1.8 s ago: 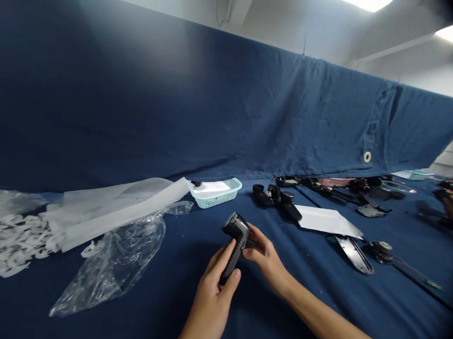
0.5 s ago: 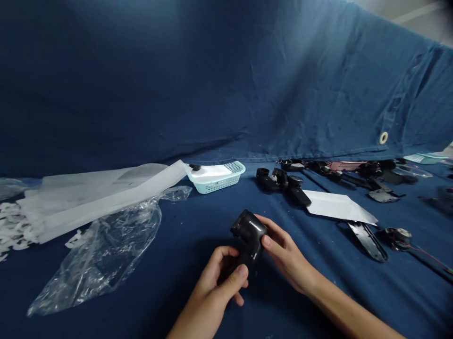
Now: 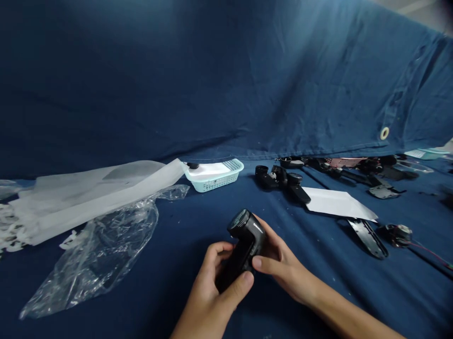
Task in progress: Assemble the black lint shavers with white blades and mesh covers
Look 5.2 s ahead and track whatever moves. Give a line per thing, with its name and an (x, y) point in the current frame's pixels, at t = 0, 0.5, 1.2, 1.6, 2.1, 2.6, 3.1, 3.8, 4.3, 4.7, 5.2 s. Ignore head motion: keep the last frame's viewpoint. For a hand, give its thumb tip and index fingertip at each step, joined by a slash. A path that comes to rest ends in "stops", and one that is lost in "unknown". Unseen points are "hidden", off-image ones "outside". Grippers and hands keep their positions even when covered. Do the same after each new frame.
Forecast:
black lint shaver with mesh cover: (242, 247) (242, 260) (242, 257) (241, 258) (241, 256) (239, 258) (234, 248) (240, 254) (234, 251) (258, 256) (249, 255)
left hand: (249, 269)/(234, 249) (247, 284)/(241, 241) (243, 279)/(247, 249) (245, 278)/(247, 262) (230, 275)/(234, 256) (231, 269)/(235, 256) (231, 259)/(229, 239) (233, 269)/(233, 241) (245, 274)/(226, 241) (246, 267)/(245, 257) (262, 308)/(249, 252)
right hand: (253, 260)/(248, 216) (260, 254)/(248, 219) (255, 266)/(253, 229) (254, 268)/(251, 232) (255, 270)/(250, 237) (250, 275)/(248, 237) (251, 251)/(249, 220) (259, 252)/(253, 222) (261, 238)/(245, 224) (273, 221)/(247, 236) (271, 225)/(240, 222)

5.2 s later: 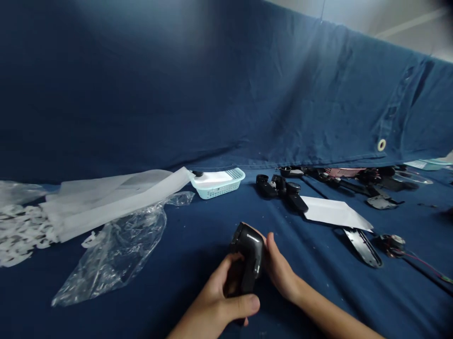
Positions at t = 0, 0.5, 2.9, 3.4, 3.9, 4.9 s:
black lint shaver with mesh cover: (248, 257) (220, 289) hidden hidden hidden hidden
black lint shaver housing: (265, 186) (265, 186) (268, 184) (278, 228) (275, 234) (271, 226)
left hand: (258, 301)/(249, 256) (211, 255)/(248, 276) unknown
right hand: (269, 231)/(242, 228) (262, 231)/(244, 234) (263, 193)/(266, 188) (279, 254)/(279, 222) (271, 226)/(269, 211) (270, 226)/(268, 213)

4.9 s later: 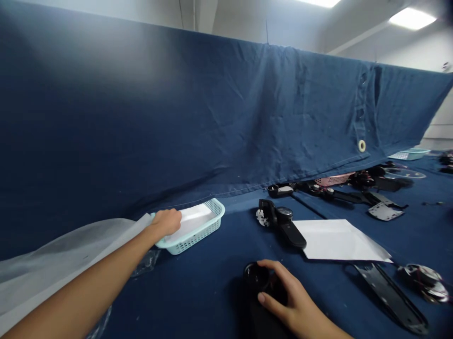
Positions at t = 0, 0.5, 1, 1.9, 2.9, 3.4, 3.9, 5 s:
black lint shaver housing: (263, 301) (259, 296) (264, 307) (267, 319) (284, 331) (281, 309) (281, 335) outside
black lint shaver housing: hidden hidden (190, 216) (246, 238) stops
right hand: (263, 295)/(259, 267) (262, 296)/(258, 265) (263, 295)/(258, 265) (264, 300)/(262, 266) (271, 319)/(262, 281) (276, 314)/(265, 279) (272, 331)/(260, 289) outside

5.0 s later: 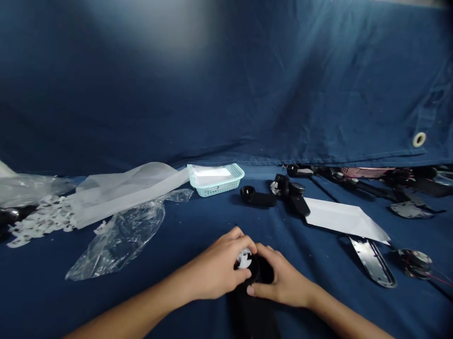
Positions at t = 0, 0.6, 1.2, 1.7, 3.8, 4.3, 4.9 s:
black lint shaver housing: (255, 298) (249, 293) (257, 294) (255, 300) (324, 208) stops
black lint shaver housing: (258, 197) (258, 197) (258, 197) (258, 197) (258, 197) (251, 213) (255, 276)
white plastic blade rotor: (244, 259) (237, 246) (244, 257) (243, 256) hidden hidden (198, 252)
left hand: (250, 275)/(260, 259) (244, 236)/(240, 242) (245, 262)/(251, 257) (244, 255)/(246, 248) unknown
right hand: (249, 296)/(243, 254) (248, 294)/(240, 252) (248, 295)/(240, 255) (248, 294)/(240, 253) (282, 183)/(281, 168) (247, 229)/(251, 197) (239, 279)/(235, 229)

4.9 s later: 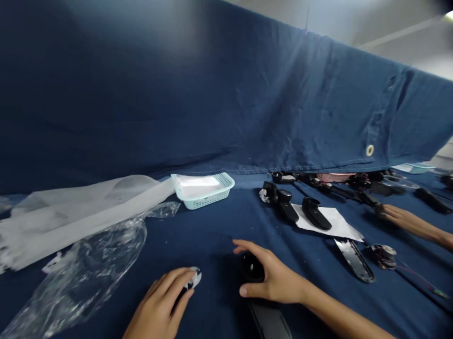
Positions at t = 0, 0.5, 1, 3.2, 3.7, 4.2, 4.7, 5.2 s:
black lint shaver housing: (262, 297) (244, 301) (247, 307) (246, 286) (246, 286) (246, 286) (251, 302) (256, 312)
white plastic blade rotor: (193, 278) (232, 268) (228, 265) hidden (210, 268) (219, 275) (223, 274) (242, 279)
black lint shaver housing with white blade: (268, 193) (268, 193) (268, 193) (263, 203) stops
left hand: (191, 292)/(199, 274) (233, 280)/(232, 269) (221, 259)/(225, 260) unknown
right hand: (244, 303)/(235, 245) (247, 315)/(238, 255) (248, 316)/(239, 264) (257, 197)/(252, 191) (257, 222)/(250, 206) (250, 300)/(242, 248) (250, 326)/(235, 255) (244, 322)/(235, 256)

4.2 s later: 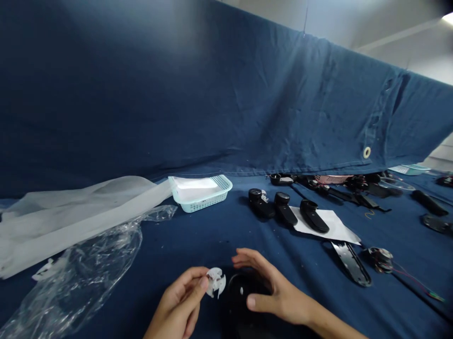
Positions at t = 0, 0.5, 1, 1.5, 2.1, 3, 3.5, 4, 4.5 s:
black lint shaver housing: (243, 310) (248, 310) (253, 321) (261, 330) (261, 325) (265, 334) (269, 334) (260, 338) (254, 331)
white plastic blade rotor: (215, 282) (220, 281) (239, 285) (242, 286) (248, 286) (244, 283) (244, 285) (244, 286) (241, 286)
left hand: (209, 274)/(211, 275) (218, 280)/(215, 276) (239, 296)/(239, 285) (241, 300)/(245, 291) (242, 296)/(250, 286) (241, 301)/(245, 289) (237, 304)/(248, 290) (237, 307)/(247, 289) (235, 308)/(239, 283)
right hand: (247, 308)/(239, 253) (246, 334)/(232, 260) (241, 330)/(232, 261) (243, 330)/(233, 261) (242, 331)/(232, 264) (254, 321)/(246, 286) (255, 321)/(246, 293) (253, 318)/(245, 293) (250, 317)/(240, 290)

